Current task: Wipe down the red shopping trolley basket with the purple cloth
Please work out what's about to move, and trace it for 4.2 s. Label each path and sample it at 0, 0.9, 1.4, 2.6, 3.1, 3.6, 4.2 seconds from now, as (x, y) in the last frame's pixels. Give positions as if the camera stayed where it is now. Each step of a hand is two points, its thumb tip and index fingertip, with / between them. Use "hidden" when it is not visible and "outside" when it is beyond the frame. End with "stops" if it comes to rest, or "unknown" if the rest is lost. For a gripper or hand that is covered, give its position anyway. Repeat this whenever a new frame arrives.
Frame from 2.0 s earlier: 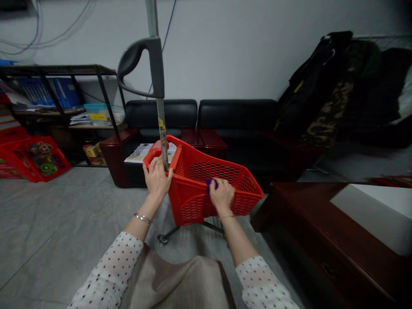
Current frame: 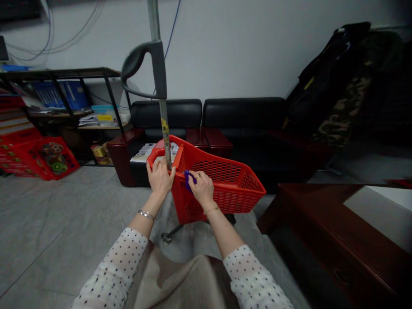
red shopping trolley: (206, 182) (204, 182) (205, 182) (195, 199) (200, 219) (203, 228) (203, 225)
purple cloth: (189, 179) (193, 178) (208, 180) (238, 200) (250, 214) (264, 217) (225, 205)
left hand: (173, 167)/(167, 158) (182, 170)/(172, 157) (197, 170)/(189, 163) (179, 169)/(178, 173) (185, 186)/(185, 177) (194, 197)/(191, 189) (189, 195)/(192, 184)
right hand: (192, 176)/(192, 173) (192, 175)/(194, 170) (212, 172)/(208, 170) (233, 203)/(234, 190) (247, 210)/(248, 200) (260, 214)/(257, 202) (227, 209)/(226, 195)

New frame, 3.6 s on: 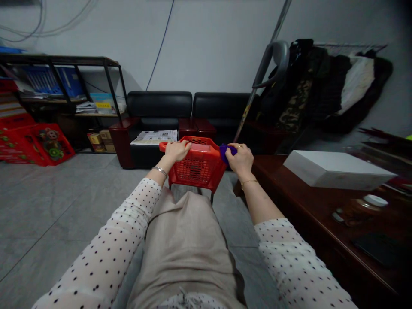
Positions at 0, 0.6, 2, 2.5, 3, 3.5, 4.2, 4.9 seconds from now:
purple cloth: (227, 152) (208, 147) (212, 142) (211, 143) (210, 143) (207, 142) (197, 140) (214, 144)
right hand: (225, 149)/(224, 146) (209, 147)/(209, 143) (211, 140)/(211, 139) (211, 140)/(211, 139) (210, 140)/(210, 139) (208, 140)/(208, 140) (197, 142)/(197, 140) (212, 141)/(211, 139)

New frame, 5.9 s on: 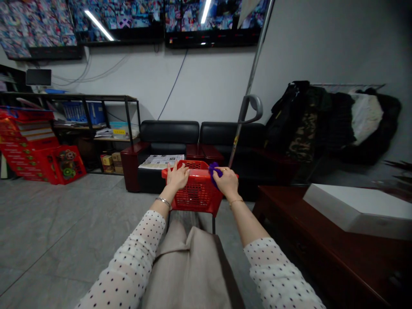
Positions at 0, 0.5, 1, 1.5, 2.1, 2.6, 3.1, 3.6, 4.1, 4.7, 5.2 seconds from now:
red shopping trolley: (196, 187) (197, 187) (196, 187) (196, 186) (199, 187) (197, 186) (197, 185) (198, 184) (199, 183) (206, 186) (208, 185)
purple cloth: (214, 171) (208, 169) (206, 169) (207, 169) (216, 170) (215, 170) (215, 169) (216, 168) (229, 180) (235, 178) (237, 174)
left hand: (189, 170)/(189, 168) (191, 170)/(191, 168) (191, 170)/(190, 168) (192, 170)/(192, 169) (192, 172)/(193, 169) (186, 171)/(186, 169) (179, 171)/(181, 168) (190, 174)/(191, 170) (204, 180)/(206, 175) (190, 184)/(189, 183) (193, 184)/(192, 183)
right hand: (213, 170)/(212, 168) (208, 172)/(207, 169) (206, 171)/(206, 168) (208, 172)/(207, 169) (214, 170)/(214, 167) (214, 170)/(214, 167) (214, 169)/(213, 167) (216, 168)/(215, 167) (229, 179)/(228, 177) (237, 176)/(238, 176) (235, 176)/(236, 174)

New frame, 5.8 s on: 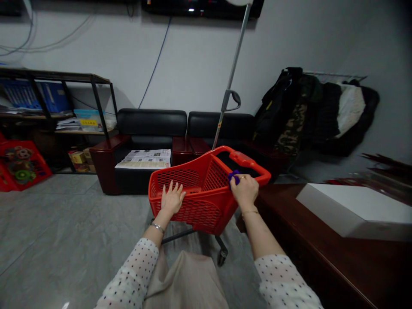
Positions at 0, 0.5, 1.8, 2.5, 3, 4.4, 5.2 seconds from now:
purple cloth: (234, 178) (223, 183) (225, 179) (191, 190) (213, 182) (202, 184) (205, 183)
left hand: (185, 193)/(183, 186) (186, 193)/(184, 186) (171, 192)/(170, 189) (173, 191)/(171, 187) stops
right hand: (231, 179)/(233, 178) (218, 184)/(220, 183) (219, 180)/(220, 179) (192, 187)/(195, 186) (210, 180)/(213, 181) (201, 183)/(203, 183) (204, 181)/(206, 182)

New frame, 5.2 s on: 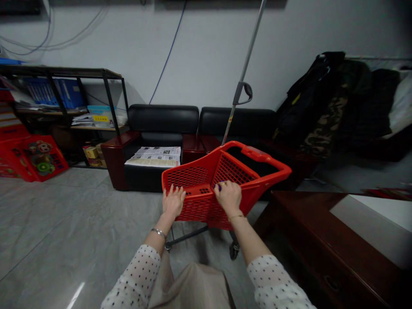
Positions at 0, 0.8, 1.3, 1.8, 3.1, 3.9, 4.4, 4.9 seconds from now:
purple cloth: (219, 187) (210, 189) (202, 192) (220, 187) (209, 191) (206, 192) (199, 195) (208, 194)
right hand: (217, 185)/(220, 185) (212, 188)/(213, 188) (202, 190)/(204, 188) (219, 184)/(221, 185) (211, 188)/(212, 188) (208, 191)/(210, 190) (198, 193)/(200, 192) (210, 190)/(212, 190)

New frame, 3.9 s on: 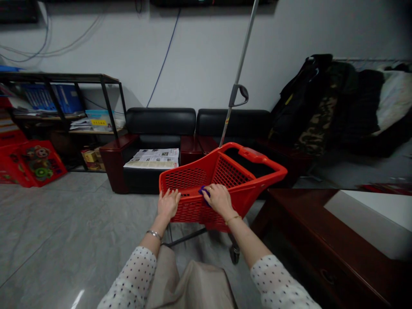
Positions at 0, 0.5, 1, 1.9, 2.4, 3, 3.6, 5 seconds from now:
purple cloth: (204, 191) (197, 194) (206, 194) (221, 198) (215, 221) (222, 205) (225, 191) (213, 217)
left hand: (179, 195)/(179, 191) (182, 196)/(182, 191) (186, 196)/(184, 192) (197, 212)/(194, 202) (199, 211)/(198, 205) (200, 210)/(200, 203) (200, 212)/(200, 204) (192, 212)/(193, 202)
right hand: (206, 190)/(208, 190) (196, 193)/(198, 192) (207, 189)/(210, 190) (219, 193)/(219, 195) (217, 214)/(216, 216) (221, 201)/(221, 206) (225, 184)/(226, 189) (213, 213)/(214, 213)

